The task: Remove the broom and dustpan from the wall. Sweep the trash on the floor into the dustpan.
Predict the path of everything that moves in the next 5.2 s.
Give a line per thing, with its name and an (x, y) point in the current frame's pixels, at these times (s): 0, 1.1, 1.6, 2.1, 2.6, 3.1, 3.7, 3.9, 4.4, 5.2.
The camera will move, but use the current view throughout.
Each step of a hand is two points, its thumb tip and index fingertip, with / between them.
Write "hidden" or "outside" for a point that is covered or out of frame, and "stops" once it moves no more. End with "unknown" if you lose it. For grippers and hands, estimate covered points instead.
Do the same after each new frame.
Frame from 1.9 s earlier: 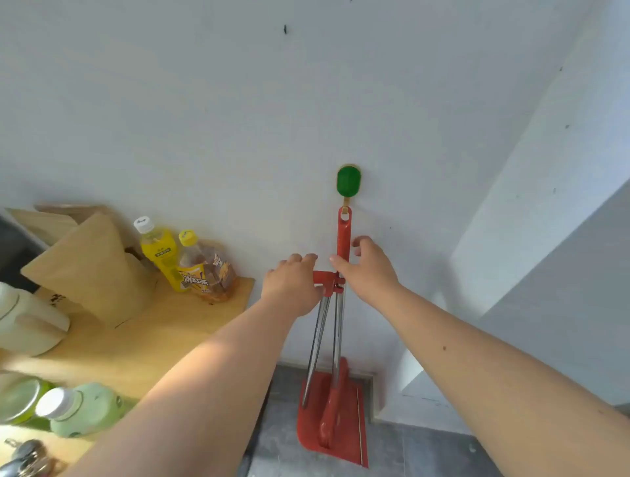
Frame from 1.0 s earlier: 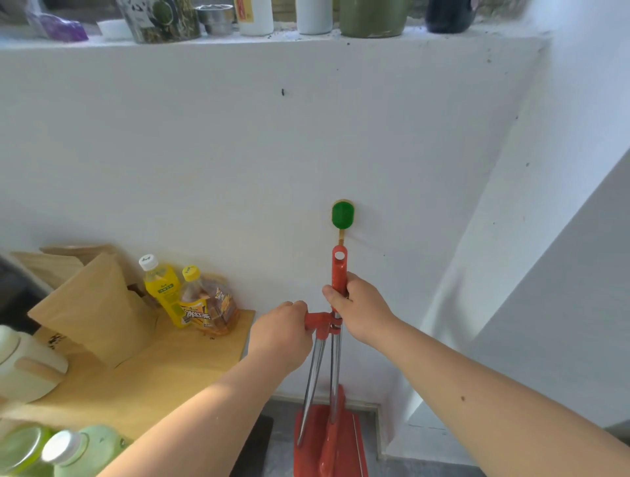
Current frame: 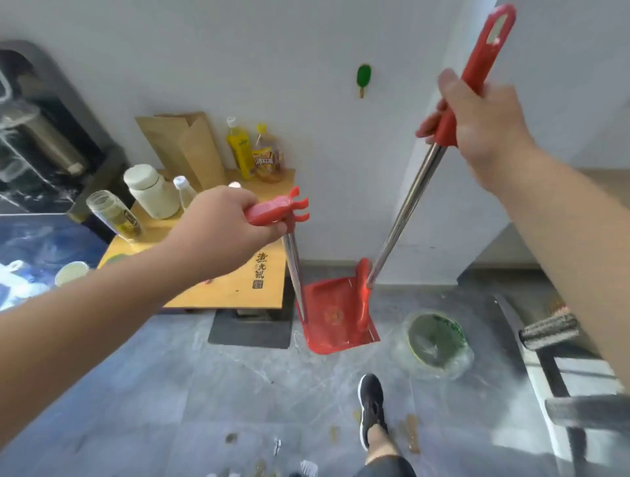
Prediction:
red broom with metal pole: (413, 197) outside outside outside outside outside outside outside outside outside
red long-handled dustpan: (330, 310) outside outside outside outside outside outside outside outside outside
pile of paper and cardboard scraps: (310, 454) (310, 454) (310, 454) (310, 454) (310, 454) (310, 454) outside outside outside outside
left hand: (290, 223)/(260, 233) outside outside outside outside outside outside outside outside outside
right hand: (438, 74)/(437, 105) outside outside outside outside outside outside outside outside outside

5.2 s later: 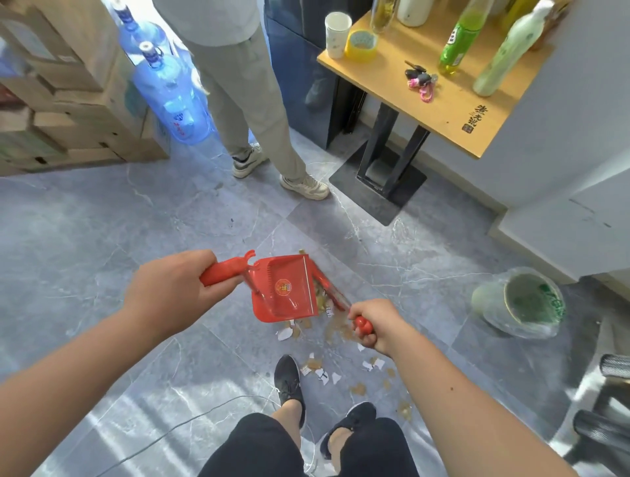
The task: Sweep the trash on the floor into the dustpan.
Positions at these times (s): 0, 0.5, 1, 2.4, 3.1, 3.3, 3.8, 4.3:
red broom with metal pole: (337, 300) (307, 261) (321, 320) (166, 428) (284, 475) outside outside outside
red long-handled dustpan: (281, 287) (233, 314) (234, 362) outside outside outside outside outside
pile of paper and cardboard scraps: (333, 329) (318, 329) (330, 343) (327, 348) stops
left hand: (239, 276)/(200, 285) (188, 297)/(146, 317) (164, 354)/(122, 392) outside outside outside outside outside
right hand: (352, 322)/(356, 316) (319, 283)/(320, 276) (358, 340)/(353, 341) (206, 433)/(202, 434) (322, 475)/outside outside outside outside

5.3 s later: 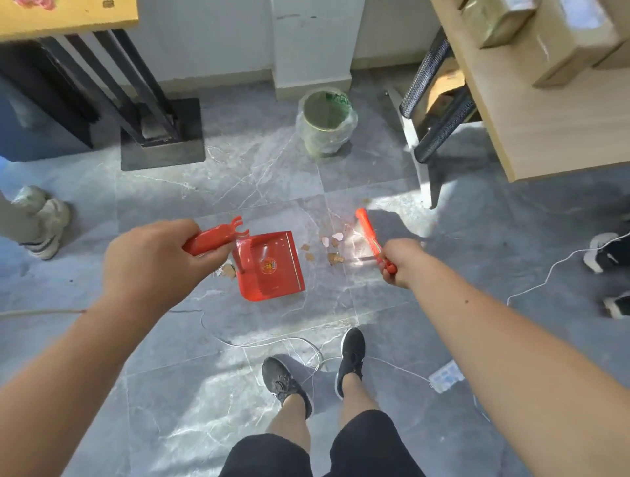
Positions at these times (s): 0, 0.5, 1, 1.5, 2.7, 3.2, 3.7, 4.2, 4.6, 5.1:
red broom with metal pole: (375, 246) (354, 253) (414, 189) (385, 212) (373, 294) (392, 342) (307, 356) (259, 364) (293, 412) (286, 408)
red long-handled dustpan: (268, 266) (305, 260) (360, 205) (360, 209) (329, 313) (324, 366) (236, 404) (124, 407) (116, 432) outside
pile of paper and cardboard scraps: (320, 251) (323, 248) (252, 266) (252, 266) (252, 266) (252, 266) (252, 266) (249, 263) (241, 270) (241, 270)
left hand: (230, 246)/(189, 262) (267, 231)/(230, 244) (327, 189)/(293, 202) (322, 198)/(290, 213) (275, 263)/(228, 271) (285, 320)/(238, 322) (171, 343)/(120, 346) (93, 344)/(44, 344) (69, 373)/(12, 378) outside
right hand: (388, 262)/(378, 253) (367, 276)/(358, 268) (412, 211)/(409, 208) (400, 243)/(392, 241) (379, 331)/(377, 318) (402, 363)/(400, 356) (304, 397)/(303, 382) (284, 392)/(284, 393) (308, 437)/(305, 435) (296, 441)/(299, 438)

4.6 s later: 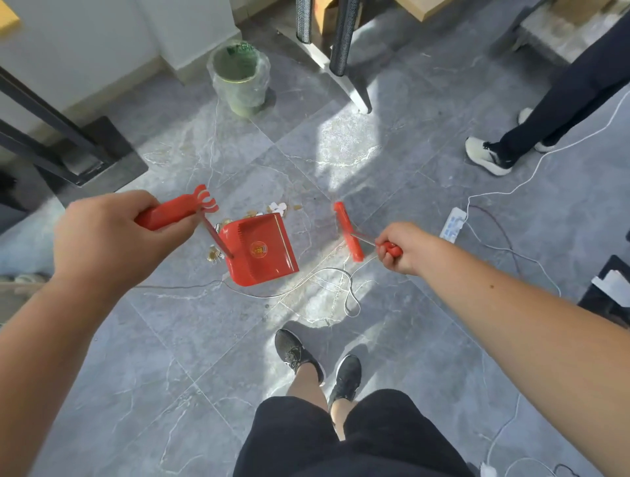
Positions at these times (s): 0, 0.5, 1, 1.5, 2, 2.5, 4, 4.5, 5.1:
red broom with metal pole: (362, 238) (356, 237) (297, 210) (274, 179) (244, 187) (214, 208) (174, 250) (179, 255) (217, 234)
red long-handled dustpan: (257, 249) (257, 288) (172, 279) (154, 269) (142, 260) (130, 282) (123, 289) (127, 286) (127, 285)
pile of paper and cardboard scraps: (251, 215) (251, 215) (251, 215) (251, 215) (251, 215) (140, 232) (127, 262) (136, 272) (154, 273)
left hand: (201, 213)/(160, 234) (163, 241)/(121, 277) (82, 258)/(48, 302) (88, 265)/(67, 294) (85, 274)/(69, 301) (71, 285)/(57, 308) (73, 268)/(72, 276) (76, 268)/(73, 273) (77, 268)/(74, 270)
right hand: (382, 249)/(380, 242) (376, 255)/(377, 247) (317, 225)/(313, 219) (289, 196)/(282, 191) (262, 207)/(254, 202) (230, 224)/(221, 222) (198, 270)/(195, 265) (214, 266)/(209, 264) (243, 253)/(239, 248)

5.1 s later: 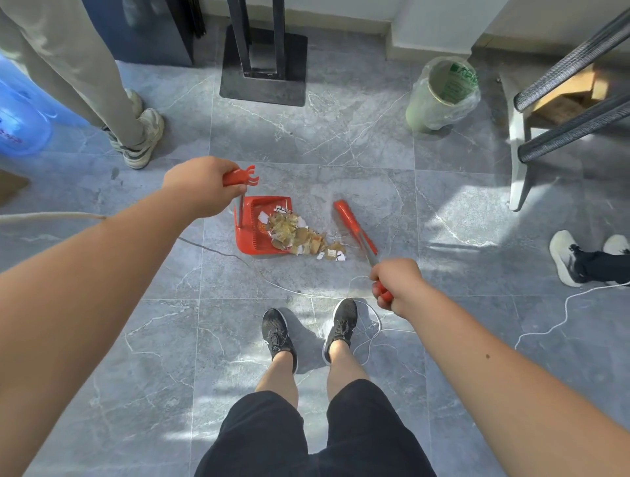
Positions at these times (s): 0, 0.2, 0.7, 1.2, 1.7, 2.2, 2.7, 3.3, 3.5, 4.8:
red broom with metal pole: (366, 248) (362, 252) (327, 255) (283, 258) (267, 257) (278, 249) (301, 258) (265, 258) (257, 250) (287, 226)
red long-handled dustpan: (264, 225) (261, 234) (255, 242) (244, 244) (238, 242) (240, 241) (232, 244) (216, 247) (214, 248) (228, 245)
pile of paper and cardboard scraps: (298, 236) (298, 236) (285, 248) (253, 248) (237, 247) (247, 242) (239, 247) (222, 250) (222, 250) (235, 247)
left hand: (245, 183)/(239, 180) (240, 189)/(233, 187) (230, 204)/(223, 205) (222, 217)/(216, 220) (217, 211)/(211, 213) (212, 206)/(204, 206) (192, 207)/(188, 206) (172, 217)/(167, 216) (164, 220)/(161, 218) (193, 191)/(187, 197)
right hand: (374, 283)/(375, 276) (371, 285)/(372, 276) (323, 288)/(319, 277) (282, 293)/(284, 284) (276, 293)/(280, 289) (289, 276)/(288, 273) (312, 295)/(310, 291) (284, 283)/(285, 280) (280, 285)/(277, 278) (313, 233)/(314, 226)

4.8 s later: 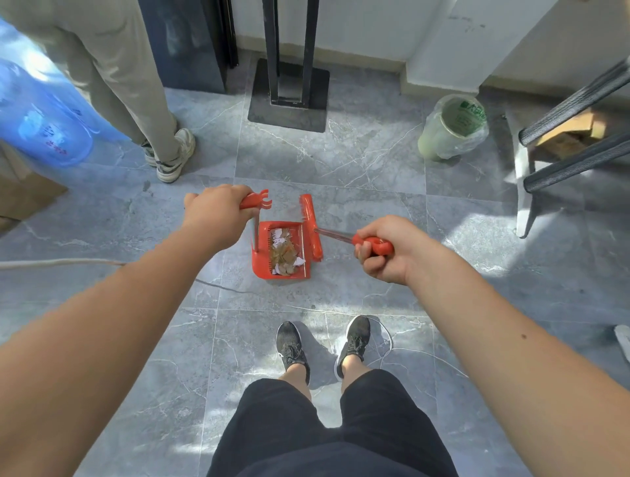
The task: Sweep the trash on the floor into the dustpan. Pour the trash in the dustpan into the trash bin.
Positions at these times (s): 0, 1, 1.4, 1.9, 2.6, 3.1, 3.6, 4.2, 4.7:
red broom with metal pole: (336, 235) (506, 167) outside outside outside outside outside outside outside
red long-handled dustpan: (280, 250) (431, 180) (547, 143) outside outside outside outside outside outside
pile of paper and cardboard scraps: (285, 253) (435, 184) (550, 147) outside outside outside outside outside outside
left hand: (254, 202)/(248, 206) (447, 73)/(423, 83) (594, 1)/(569, 7) outside outside outside outside outside outside
right hand: (358, 242)/(360, 236) (542, 168)/(548, 161) outside outside outside outside outside outside outside

